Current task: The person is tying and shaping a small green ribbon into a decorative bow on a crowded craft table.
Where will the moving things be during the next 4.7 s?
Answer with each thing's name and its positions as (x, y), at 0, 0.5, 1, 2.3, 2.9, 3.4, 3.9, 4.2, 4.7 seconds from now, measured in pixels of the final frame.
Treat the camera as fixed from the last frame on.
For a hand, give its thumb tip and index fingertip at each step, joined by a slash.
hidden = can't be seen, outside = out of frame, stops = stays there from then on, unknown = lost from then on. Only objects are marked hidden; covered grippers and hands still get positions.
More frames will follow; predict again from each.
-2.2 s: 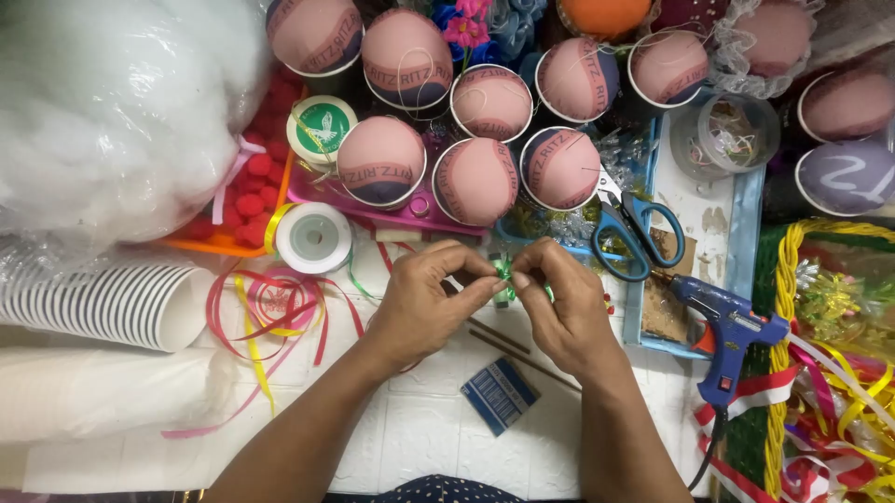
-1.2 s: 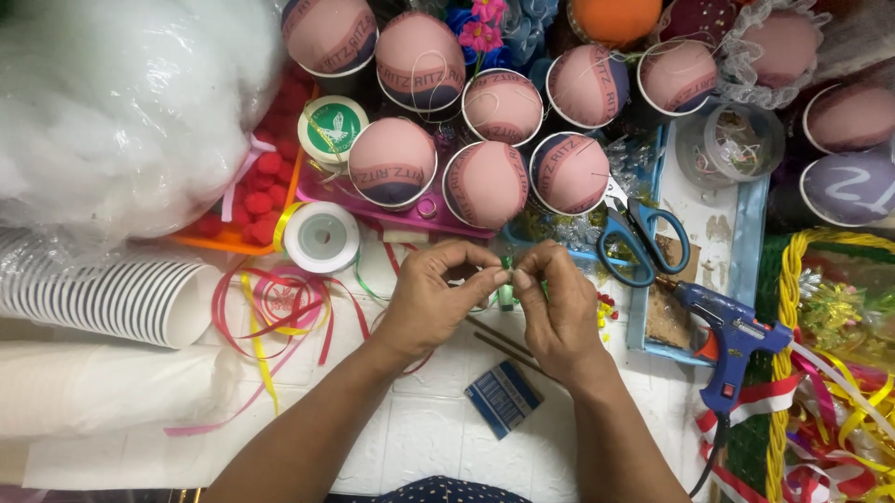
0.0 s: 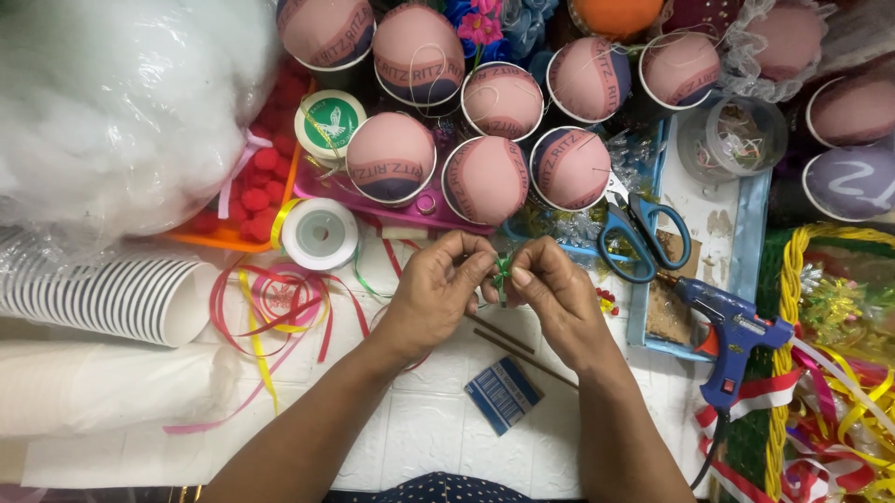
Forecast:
small green ribbon bow: (502, 268) (503, 269) (511, 264) (509, 251) (509, 262) (506, 263) (504, 262) (518, 266) (509, 260)
left hand: (486, 257)/(494, 260) (490, 256)/(498, 262) (497, 262)/(505, 263) (508, 259)/(507, 250) (505, 268)/(503, 264) (495, 268)/(497, 260) (497, 268)/(500, 265) (501, 271)/(503, 267) (504, 272)/(504, 262)
right hand: (521, 270)/(507, 274) (515, 269)/(503, 276) (519, 264)/(506, 271) (513, 267)/(506, 275) (528, 271)/(513, 278) (524, 265)/(515, 269) (522, 264)/(513, 271) (536, 262)/(530, 275) (525, 266)/(517, 277)

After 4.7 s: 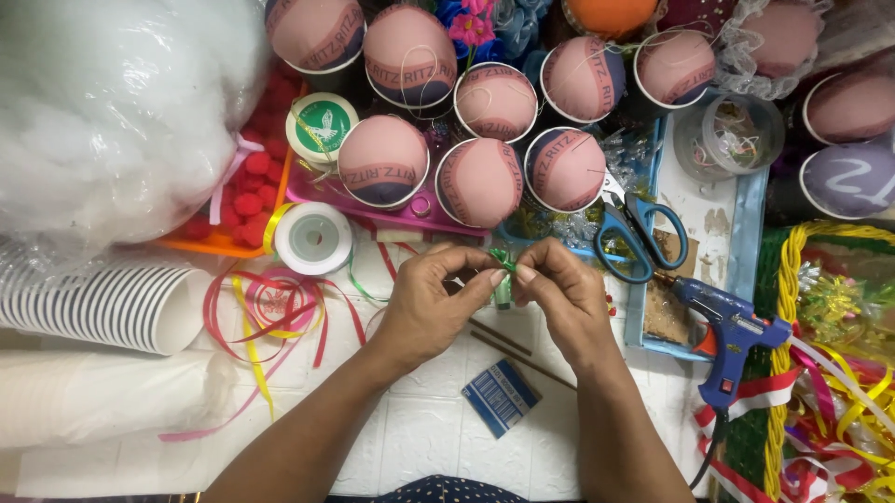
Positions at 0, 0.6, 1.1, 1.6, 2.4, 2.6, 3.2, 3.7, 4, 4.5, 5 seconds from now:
left hand: (500, 273)/(500, 263) (499, 273)/(500, 265) (485, 266)/(491, 260) (489, 263)/(492, 260) (485, 261)/(490, 257) (482, 259)/(488, 256) (486, 261)/(485, 262) (490, 264)/(488, 271) (493, 267)/(493, 276) (503, 267)/(503, 265) (501, 267)/(501, 268)
right hand: (521, 268)/(513, 279) (522, 265)/(514, 275) (523, 256)/(521, 255) (507, 262)/(503, 265) (512, 263)/(509, 267) (510, 262)/(505, 265) (507, 264)/(502, 267) (513, 267)/(508, 270) (520, 273)/(508, 281) (525, 268)/(513, 274) (523, 269)/(515, 276)

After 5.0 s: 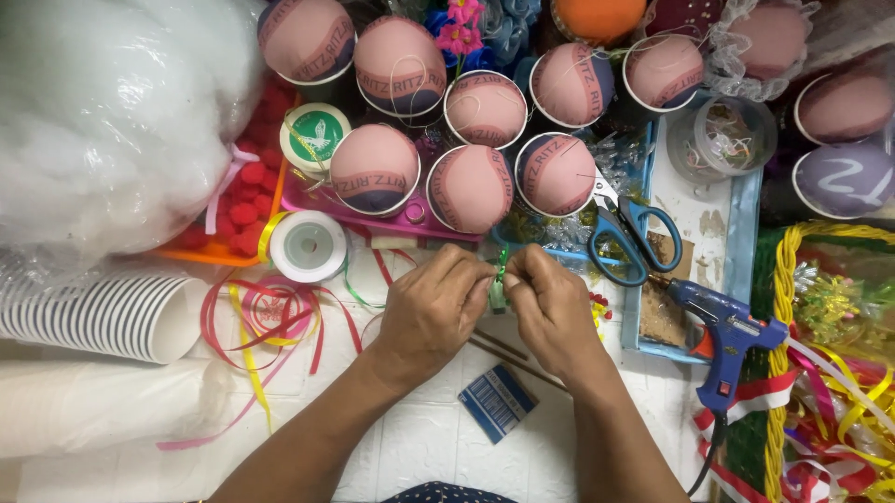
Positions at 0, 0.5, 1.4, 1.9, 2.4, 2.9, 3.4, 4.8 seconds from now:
left hand: (492, 273)/(492, 273) (495, 286)/(497, 294) (486, 277)/(488, 277) (485, 277)/(486, 277) (487, 276)/(494, 278) (486, 274)/(493, 273) (481, 267)/(490, 265) (501, 276)/(504, 256)

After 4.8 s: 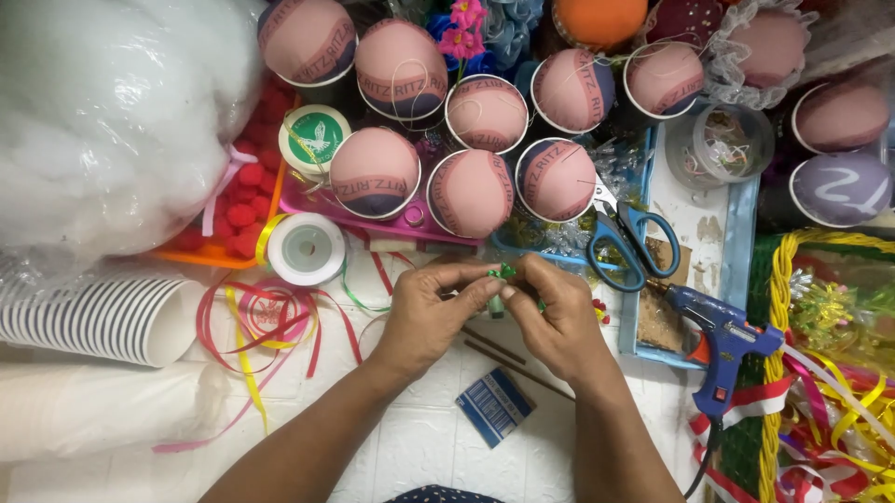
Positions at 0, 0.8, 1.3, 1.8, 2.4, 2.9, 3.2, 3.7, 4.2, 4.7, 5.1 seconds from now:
small green ribbon bow: (503, 274) (502, 295) (496, 281) (500, 281) (494, 275) (500, 282) (500, 279) (508, 290) (509, 292) (505, 279) (495, 267)
left hand: (501, 281)/(504, 261) (495, 296)/(495, 303) (485, 276)/(487, 279) (489, 281)/(491, 288) (485, 271)/(489, 278) (488, 282)/(488, 283) (492, 288)/(494, 284) (498, 285)/(510, 270) (500, 285)/(505, 286) (503, 291)/(496, 270) (481, 270)/(472, 248)
right hand: (508, 282)/(504, 293) (511, 304)/(511, 314) (494, 298)/(497, 303) (504, 297)/(507, 299) (496, 281)/(499, 293) (517, 270)/(508, 263) (508, 275)/(505, 282) (515, 279)/(517, 287) (513, 270)/(503, 281) (514, 268)/(515, 279) (489, 287)/(486, 289)

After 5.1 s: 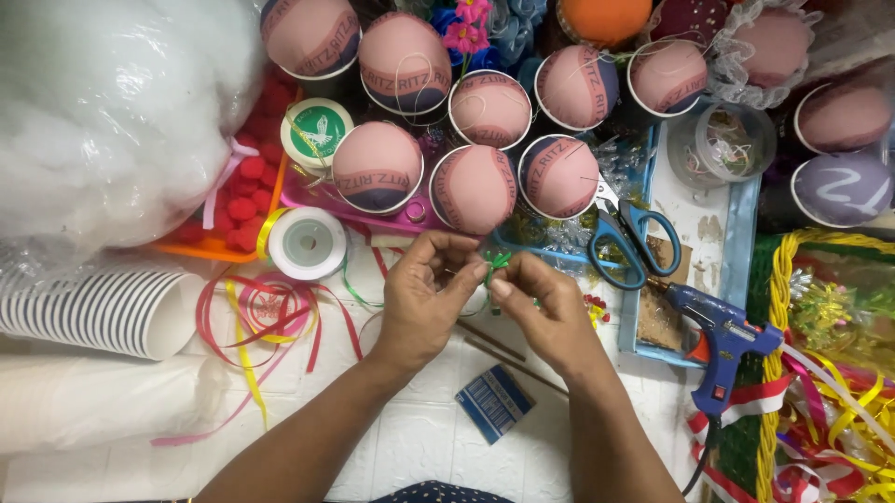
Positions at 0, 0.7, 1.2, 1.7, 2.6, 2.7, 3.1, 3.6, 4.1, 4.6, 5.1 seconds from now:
small green ribbon bow: (496, 264) (511, 265) (501, 264) (503, 273) (507, 281) (509, 284) (604, 286) hidden hidden hidden hidden
thin green ribbon strip: (351, 288) (351, 288) (351, 288) (351, 288) (351, 288) (351, 288) (351, 288) (351, 288) (354, 297) (493, 324) (522, 286)
left hand: (482, 267)/(473, 244) (495, 275)/(491, 271) (489, 271)/(486, 272) (485, 266)/(484, 271) (501, 287)/(501, 290) (503, 287)/(504, 290) (487, 284)/(494, 269) (461, 279)/(453, 271) (470, 306)/(467, 298) (466, 327)/(462, 338) (500, 289)/(484, 296)
right hand: (490, 283)/(487, 286) (507, 280)/(504, 288) (499, 281)/(492, 286) (508, 287)/(505, 296) (512, 285)/(512, 297) (516, 285)/(516, 298) (617, 288)/(610, 296) (578, 298)/(576, 299) (499, 307)/(487, 298) (514, 305)/(492, 288) (577, 279)/(525, 226)

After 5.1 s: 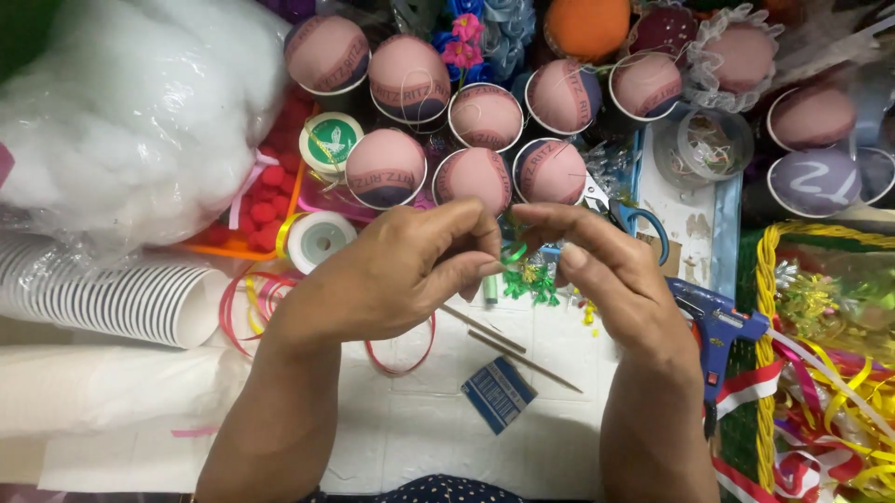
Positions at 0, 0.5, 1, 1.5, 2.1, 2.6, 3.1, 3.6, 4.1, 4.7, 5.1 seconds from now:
thin green ribbon strip: (515, 254) (497, 191) (523, 220) (530, 209) (541, 195) (568, 165) (550, 171) (550, 168) (551, 184) (546, 196) (543, 199)
left hand: (497, 263)/(482, 270) (419, 160)/(413, 173) (519, 230)/(544, 203) (517, 237)/(551, 199) (520, 197)/(529, 186) (550, 207)/(565, 178) (532, 198)/(537, 212) (531, 187)/(520, 210) (545, 212)/(539, 235) (535, 223)/(552, 216) (534, 227)/(554, 206)
right hand: (564, 252)/(519, 212) (550, 226)/(540, 251) (547, 232)/(529, 257) (538, 226)/(537, 249) (566, 213)/(540, 221) (587, 180)/(563, 180) (569, 186)/(534, 173) (583, 189)/(545, 183) (562, 200)/(562, 184) (565, 174)/(565, 192) (563, 182)/(565, 202)

